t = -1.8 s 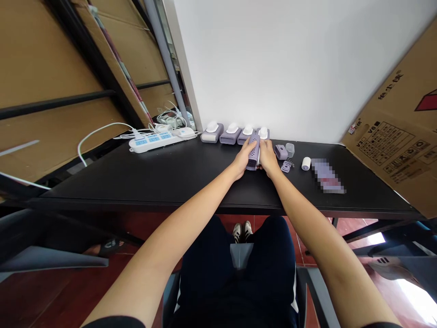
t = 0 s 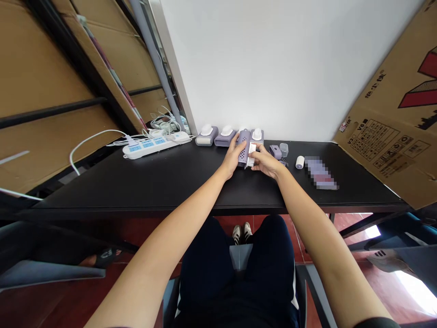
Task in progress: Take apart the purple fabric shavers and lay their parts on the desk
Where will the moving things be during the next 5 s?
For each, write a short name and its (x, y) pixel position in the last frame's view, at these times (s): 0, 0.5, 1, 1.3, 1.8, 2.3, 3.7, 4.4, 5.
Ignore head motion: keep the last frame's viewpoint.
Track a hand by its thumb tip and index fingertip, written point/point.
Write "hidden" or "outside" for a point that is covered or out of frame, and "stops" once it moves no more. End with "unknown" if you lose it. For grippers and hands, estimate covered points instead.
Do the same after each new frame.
purple fabric shaver body: (243, 149) (242, 147) (240, 148) (243, 151) (242, 156) (256, 155) (272, 156) (279, 154) (287, 154)
white oval shaver cover: (251, 155) (251, 155) (258, 151) (265, 154) (272, 155) (272, 155) (272, 155) (272, 155) (299, 154)
smartphone: (321, 173) (321, 173) (321, 173) (321, 173) (321, 173) (321, 173) (339, 166) (353, 173) (353, 173)
small white roller: (300, 162) (300, 162) (300, 162) (300, 162) (300, 162) (300, 162) (300, 162) (300, 162) (313, 162)
small purple slotted plate: (284, 164) (284, 164) (284, 164) (284, 164) (284, 164) (284, 164) (284, 164) (284, 164) (293, 170)
purple shaver end cap: (275, 151) (275, 151) (275, 151) (275, 151) (275, 151) (275, 151) (275, 151) (275, 151) (296, 145)
left hand: (245, 141)/(242, 133) (244, 141)/(242, 133) (229, 140)/(237, 143) (240, 139)/(239, 139) (243, 145)/(235, 146) (238, 152)/(241, 153) (244, 156)/(246, 155) (280, 168)/(278, 153) (289, 165)/(286, 151)
right hand: (249, 156)/(250, 146) (248, 156)/(249, 144) (256, 157)/(261, 143) (264, 159)/(267, 152) (238, 165)/(240, 145) (255, 162)/(254, 150) (332, 169)/(356, 160) (323, 164)/(330, 158) (314, 168)/(314, 158)

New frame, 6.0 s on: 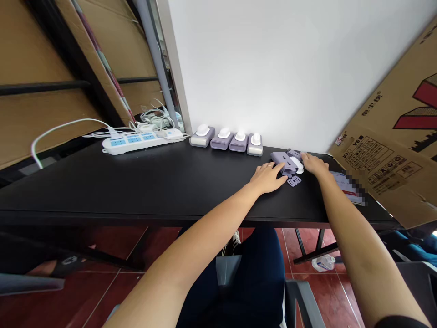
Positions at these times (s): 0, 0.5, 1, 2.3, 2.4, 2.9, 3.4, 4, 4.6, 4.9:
white oval shaver cover: (298, 165) (303, 167) (306, 170) stops
purple fabric shaver with white cover: (255, 143) (255, 143) (255, 143) (261, 148) (262, 147) (231, 144) (225, 151) (213, 148) (225, 156) (228, 154)
clear plastic cap: (255, 151) (255, 151) (255, 151) (264, 155) (265, 153) (247, 158) (236, 165) (245, 159) (264, 160) (275, 160)
small white roller: hidden hidden hidden hidden hidden hidden hidden (227, 155) (232, 169) (237, 166)
left hand: (287, 177)/(284, 164) (291, 177)/(288, 165) (292, 176)/(290, 162) (235, 156)/(239, 156) (236, 156)/(239, 155) (208, 131)/(230, 135) (207, 134)/(216, 137) (191, 133)/(200, 136) (210, 134)/(218, 140) (210, 133)/(223, 138)
right hand: (303, 153)/(304, 155) (298, 150)/(299, 153) (298, 149)/(301, 148) (258, 158)/(274, 146) (258, 156)/(273, 149) (240, 165)/(248, 142) (228, 171)/(237, 149) (236, 163)/(249, 146) (261, 155)/(261, 147) (232, 168)/(237, 150)

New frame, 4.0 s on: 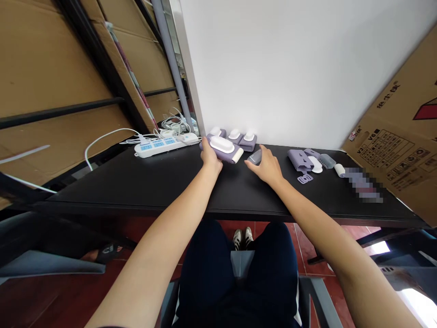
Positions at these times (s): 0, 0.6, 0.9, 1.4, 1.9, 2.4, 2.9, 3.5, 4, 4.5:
purple fabric shaver with white cover: (225, 149) (236, 155) (239, 153) (239, 149) (240, 144) (245, 154) (242, 154) (240, 151) stops
clear plastic cap: (255, 158) (272, 157) (283, 157) stops
small white roller: (238, 155) (244, 168) (247, 165) (253, 160) (257, 155) (255, 155) (253, 154) (260, 156) stops
left hand: (206, 136)/(213, 139) (222, 136)/(230, 141) (222, 135)/(234, 139) (223, 138)/(229, 139) (232, 140)/(226, 132) (254, 156)/(257, 148) (252, 158)/(254, 152) stops
right hand: (247, 162)/(259, 145) (270, 154)/(270, 146) (243, 167)/(247, 149) (253, 159)/(254, 150) (259, 157)/(258, 143) (258, 160)/(253, 147) (260, 161)/(254, 149) (258, 159)/(257, 151) (257, 157)/(257, 153) (262, 154)/(258, 152)

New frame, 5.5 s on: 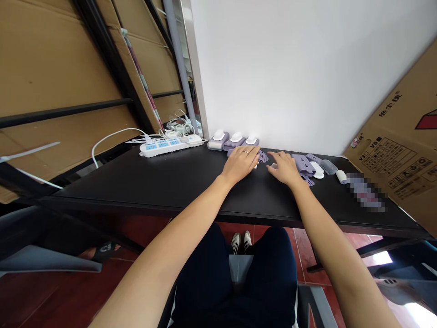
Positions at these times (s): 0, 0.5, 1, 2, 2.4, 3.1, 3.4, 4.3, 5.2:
purple fabric shaver with white cover: (247, 154) (254, 153) (250, 150) (247, 158) (246, 158) (243, 157) (241, 157) (239, 156) (223, 151)
left hand: (257, 156)/(260, 148) (254, 150)/(259, 141) (240, 137)/(239, 138) (233, 141)/(233, 149) (232, 142)/(232, 149) (225, 142)/(229, 149) (223, 143)/(227, 150) (220, 141)/(224, 150) (205, 141)/(213, 143)
right hand: (268, 167)/(268, 153) (265, 154)/(264, 145) (268, 150)/(264, 148) (255, 165)/(254, 160) (254, 167)/(254, 161) (253, 167)/(251, 158) (251, 164)/(250, 156) (248, 163)/(248, 155) (255, 164)/(254, 155)

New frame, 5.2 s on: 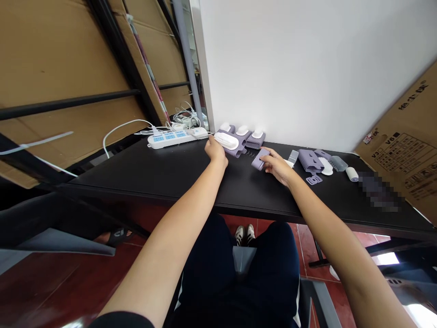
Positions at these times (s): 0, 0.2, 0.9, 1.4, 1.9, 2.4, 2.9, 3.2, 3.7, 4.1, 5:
purple shaver end cap: (260, 159) (273, 152) (287, 147) (288, 148) (291, 147) (288, 154) (297, 159) (297, 159) (297, 159) (297, 159) (283, 166)
metal coil spring: (250, 152) (256, 151) (270, 151) (270, 151) (273, 156) (271, 157) (269, 156) (267, 156) (265, 154) (266, 153) (304, 134)
small purple slotted plate: hidden (243, 149) (256, 157) (257, 156) (261, 161) (259, 159) (262, 159) (264, 156) (258, 158) (257, 159) hidden
right hand: (261, 158)/(260, 149) (273, 149)/(273, 148) (288, 141)/(289, 141) (290, 142)/(291, 143) (292, 144)/(294, 142) (290, 150)/(291, 147) (264, 162)/(264, 154) (267, 161)/(264, 154) (264, 159)/(263, 152) (264, 158)/(265, 150) (294, 133)/(299, 136)

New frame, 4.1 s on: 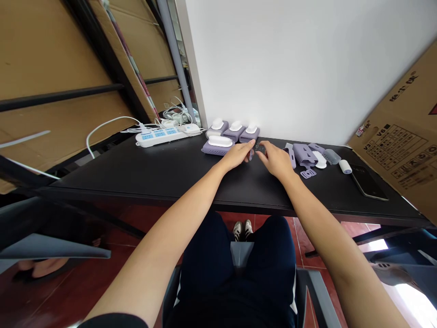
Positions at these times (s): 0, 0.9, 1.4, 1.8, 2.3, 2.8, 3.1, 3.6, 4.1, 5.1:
small white roller: (277, 159) (277, 159) (277, 159) (277, 159) (277, 159) (277, 159) (277, 159) (277, 159) (277, 159) (290, 160)
purple shaver end cap: (291, 154) (277, 161) (274, 164) (273, 159) (259, 154) (255, 152) (252, 149) (255, 148) (260, 153) (279, 166)
metal coil spring: (260, 149) (297, 128) (304, 132) (301, 133) (270, 150) (297, 142) (294, 126) (268, 140) (278, 131) (293, 132)
small purple slotted plate: (251, 155) hidden hidden hidden hidden (261, 163) (261, 163) (261, 163) (264, 162) (280, 174)
left hand: (255, 139)/(251, 156) (281, 173)/(278, 143) (278, 175)/(278, 154) (278, 168)/(276, 150) (262, 164)/(266, 140) (258, 163)/(261, 139) (257, 160)/(254, 132) (254, 139)/(251, 155) (264, 151)/(261, 156) (285, 172)/(280, 164)
right hand: (259, 153)/(259, 146) (287, 127)/(292, 130) (302, 118)/(297, 132) (295, 122)/(294, 132) (262, 154)/(262, 152) (268, 147)/(269, 148) (276, 147)/(274, 153) (272, 160)/(268, 156) (280, 148)/(276, 146) (293, 145)/(292, 145)

